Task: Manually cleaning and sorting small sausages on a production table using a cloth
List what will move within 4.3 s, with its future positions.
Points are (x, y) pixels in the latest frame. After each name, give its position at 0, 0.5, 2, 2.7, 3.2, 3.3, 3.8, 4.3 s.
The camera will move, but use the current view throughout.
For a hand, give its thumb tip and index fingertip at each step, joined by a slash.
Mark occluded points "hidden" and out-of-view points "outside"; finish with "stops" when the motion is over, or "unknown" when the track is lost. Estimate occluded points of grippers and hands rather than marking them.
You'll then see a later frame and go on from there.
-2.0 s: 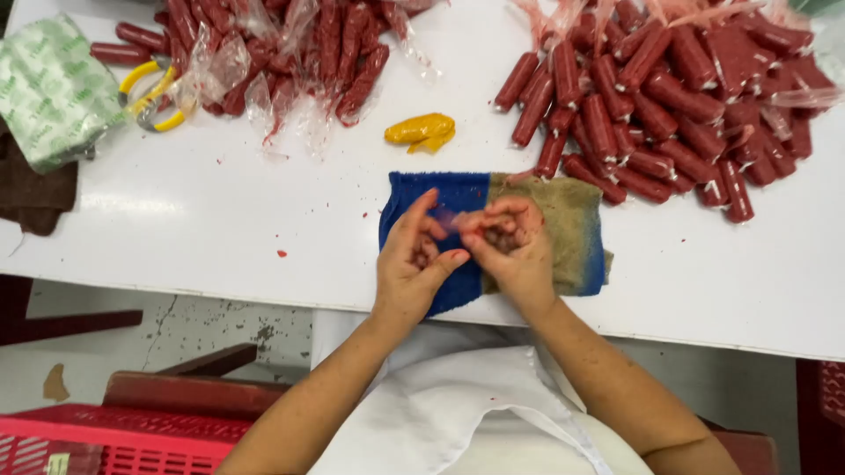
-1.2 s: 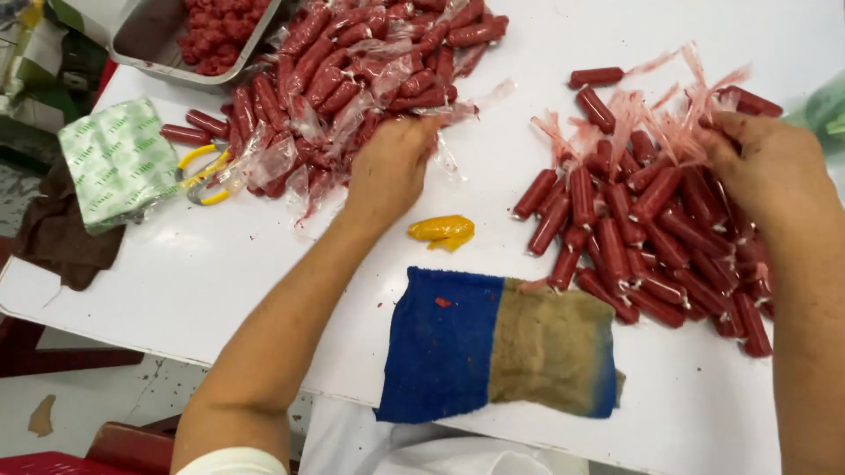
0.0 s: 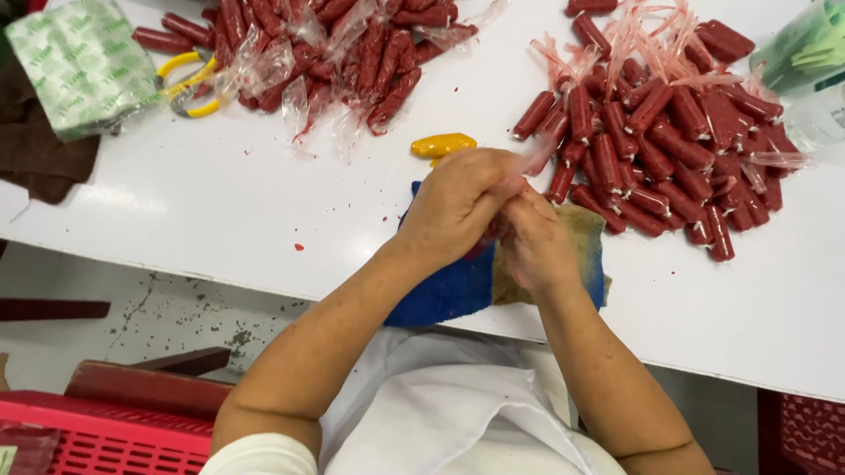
red sausage in plastic casing: (491, 231) (481, 243) (485, 251) (439, 253) (492, 368) (445, 391) (444, 222) (502, 271)
left hand: (520, 185)/(528, 171) (529, 144)/(513, 190) (492, 258)/(497, 249) (372, 310)/(387, 299) (425, 355)/(437, 369) (433, 343)/(441, 347) (477, 253)/(480, 262) (500, 317)/(487, 261)
right hand: (502, 205)/(491, 196) (493, 240)/(485, 240) (478, 263)/(441, 237) (423, 302)/(413, 296) (483, 375)/(481, 388) (486, 358)/(489, 365) (480, 231)/(481, 230) (492, 276)/(486, 284)

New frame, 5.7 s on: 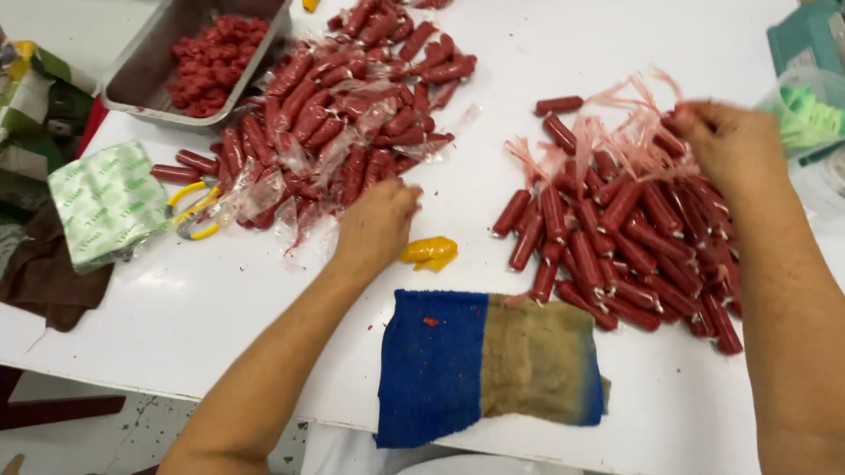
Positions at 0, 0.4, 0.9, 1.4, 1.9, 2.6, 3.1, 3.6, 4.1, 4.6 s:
red sausage in plastic casing: hidden (397, 106) (405, 272) (456, 368) (436, 386) (388, 393) (254, 356) (236, 269) (434, 327) (464, 357)
left hand: (411, 210)/(415, 194) (414, 129)/(412, 115) (414, 282)/(411, 258) (474, 385)/(472, 359) (462, 394)/(428, 406) (406, 426)/(433, 381) (279, 362)/(308, 331) (251, 268)/(258, 255) (418, 340)/(429, 341) unknown
right hand: (670, 127)/(672, 118) (502, 370)/(483, 355) (448, 383)/(441, 299) (531, 298)/(500, 313) (466, 379)/(458, 361) (454, 353)/(453, 336) (360, 208)/(376, 216) (257, 215)/(235, 213) (461, 330)/(454, 341) (447, 406)/(447, 407)

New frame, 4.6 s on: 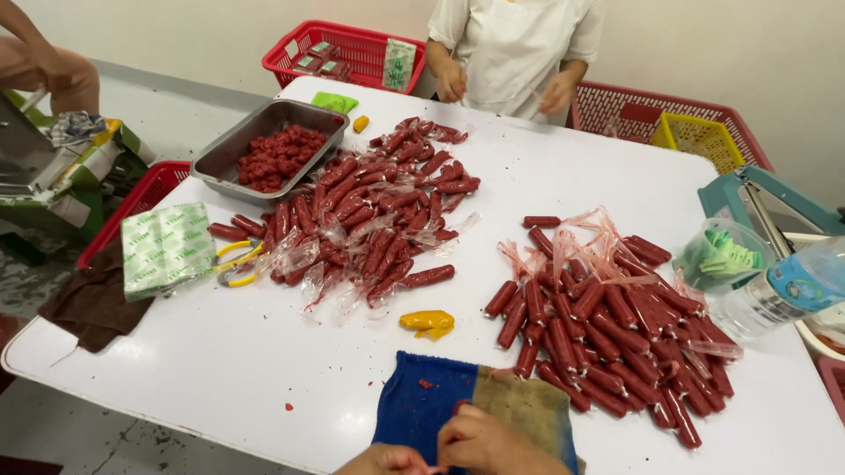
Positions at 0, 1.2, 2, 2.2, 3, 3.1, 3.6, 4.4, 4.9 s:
red sausage in plastic casing: (462, 420) (471, 435) (528, 414) (640, 271) hidden hidden hidden hidden hidden
red sausage in plastic casing: (426, 277) (426, 277) (426, 277) (436, 273) (463, 388) (454, 398) (445, 402) (440, 424) (382, 394)
right hand: (443, 466)/(442, 468) (474, 436)/(466, 426) (520, 374)/(515, 394) (622, 267)/(626, 262) (551, 327)/(522, 319) (533, 338)/(498, 334) (579, 451)/(550, 433) (462, 407)/(465, 401) (431, 360)/(433, 365)

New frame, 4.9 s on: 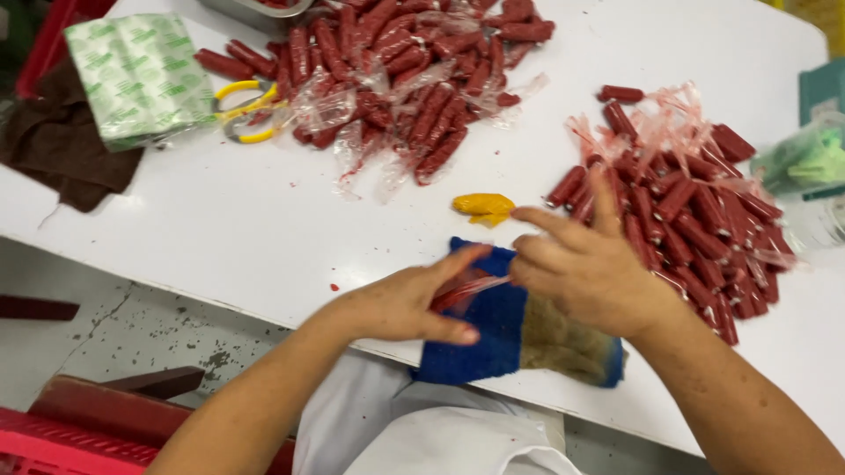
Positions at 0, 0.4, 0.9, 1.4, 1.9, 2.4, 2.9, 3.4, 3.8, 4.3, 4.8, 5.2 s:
red sausage in plastic casing: (456, 294) (360, 243) (342, 157) (514, 312) (530, 353) (532, 292) (553, 342) (542, 322) (533, 331) (787, 145) hidden hidden
red sausage in plastic casing: (441, 154) (441, 154) (441, 154) (441, 154) (441, 154) (441, 154) (441, 154) (441, 154) (441, 154) (441, 154) (492, 271) (522, 331)
left hand: (474, 333)/(491, 259) (396, 245)/(408, 237) (368, 171)/(384, 159) (515, 310)/(518, 313) (487, 393)/(491, 407) (549, 330)/(551, 340) (555, 385)/(544, 335) (536, 322)/(530, 289) (543, 314)/(544, 316) (438, 181)/(417, 163) (551, 241)/(569, 235) (538, 258)/(540, 219)
right hand: (523, 264)/(520, 268) outside/(523, 1) (366, 141)/(341, 162) (551, 307)/(532, 322) (546, 389)/(534, 402) (559, 311)/(554, 318) (555, 350)/(540, 356) (518, 327)/(544, 306) (532, 324)/(513, 317) (757, 143)/(765, 129) (515, 265)/(535, 208) (603, 270)/(565, 287)

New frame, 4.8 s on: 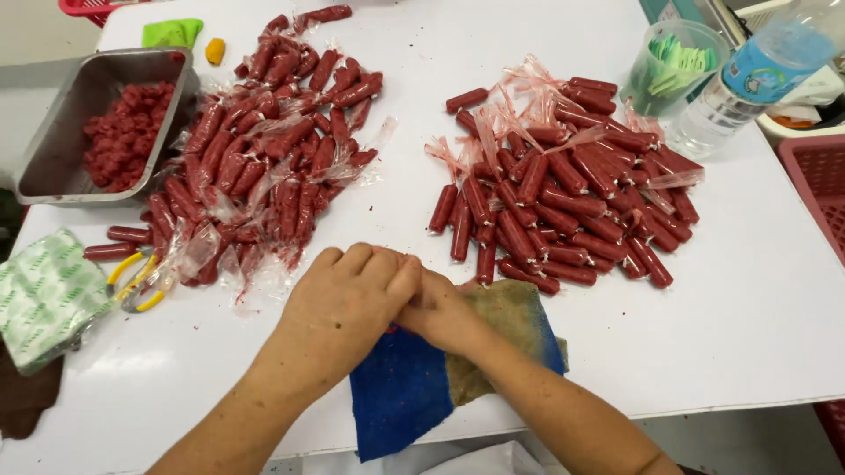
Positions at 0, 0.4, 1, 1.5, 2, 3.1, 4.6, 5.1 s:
red sausage in plastic casing: (396, 317) (432, 367) (437, 346) (401, 363) (386, 352) hidden hidden (419, 314)
left hand: (386, 287)/(400, 274) (367, 313)/(368, 271) (449, 362)/(451, 340) (398, 346)/(400, 369) (387, 377)/(397, 314) (259, 381)/(270, 373) (401, 448)/(405, 451) (450, 350)/(456, 354)
right hand: (377, 317)/(377, 257) (433, 295)/(414, 323) (584, 275)/(566, 277) (429, 331)/(409, 331) (398, 330)/(393, 344) (8, 87)/outside unknown

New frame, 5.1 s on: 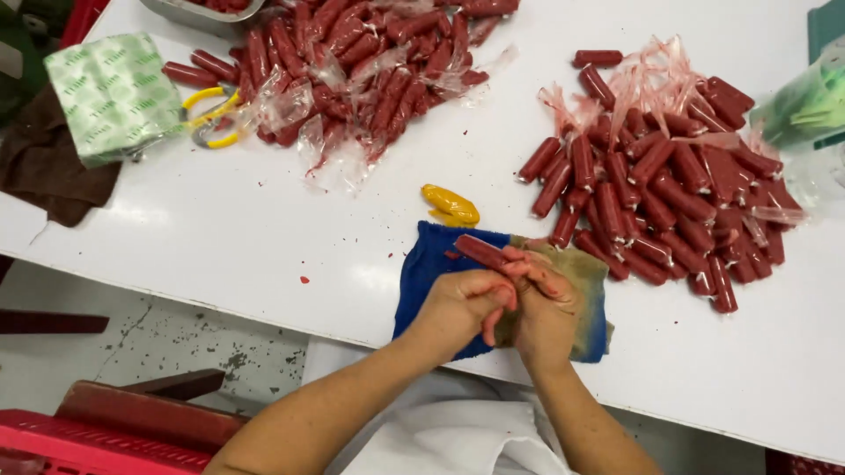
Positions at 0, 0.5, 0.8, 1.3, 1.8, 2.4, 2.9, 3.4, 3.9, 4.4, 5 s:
red sausage in plastic casing: (483, 252) (504, 303) (512, 301) (504, 271) (560, 251) hidden hidden hidden hidden hidden hidden
red sausage in plastic casing: hidden hidden hidden hidden hidden (482, 133) (494, 269) (493, 254) (484, 262) (402, 279) (320, 240)
left hand: (510, 295)/(517, 301) (517, 334)/(509, 299) (521, 326)/(502, 304) (525, 283)/(531, 280) (507, 159)/(517, 156) (540, 82)/(528, 80) (507, 201)/(509, 149) (509, 264)/(502, 252) (501, 285)/(499, 253) (419, 304)/(428, 281) (336, 233)/(343, 237)
right hand: (511, 267)/(511, 269) (521, 315)/(503, 318) (515, 319)/(503, 303) (509, 283)/(518, 264) (566, 207)/(548, 219) (556, 142)/(558, 95) (541, 184)/(516, 198) (634, 234)/(633, 186) (501, 258)/(512, 260) (486, 238)/(491, 238) outside

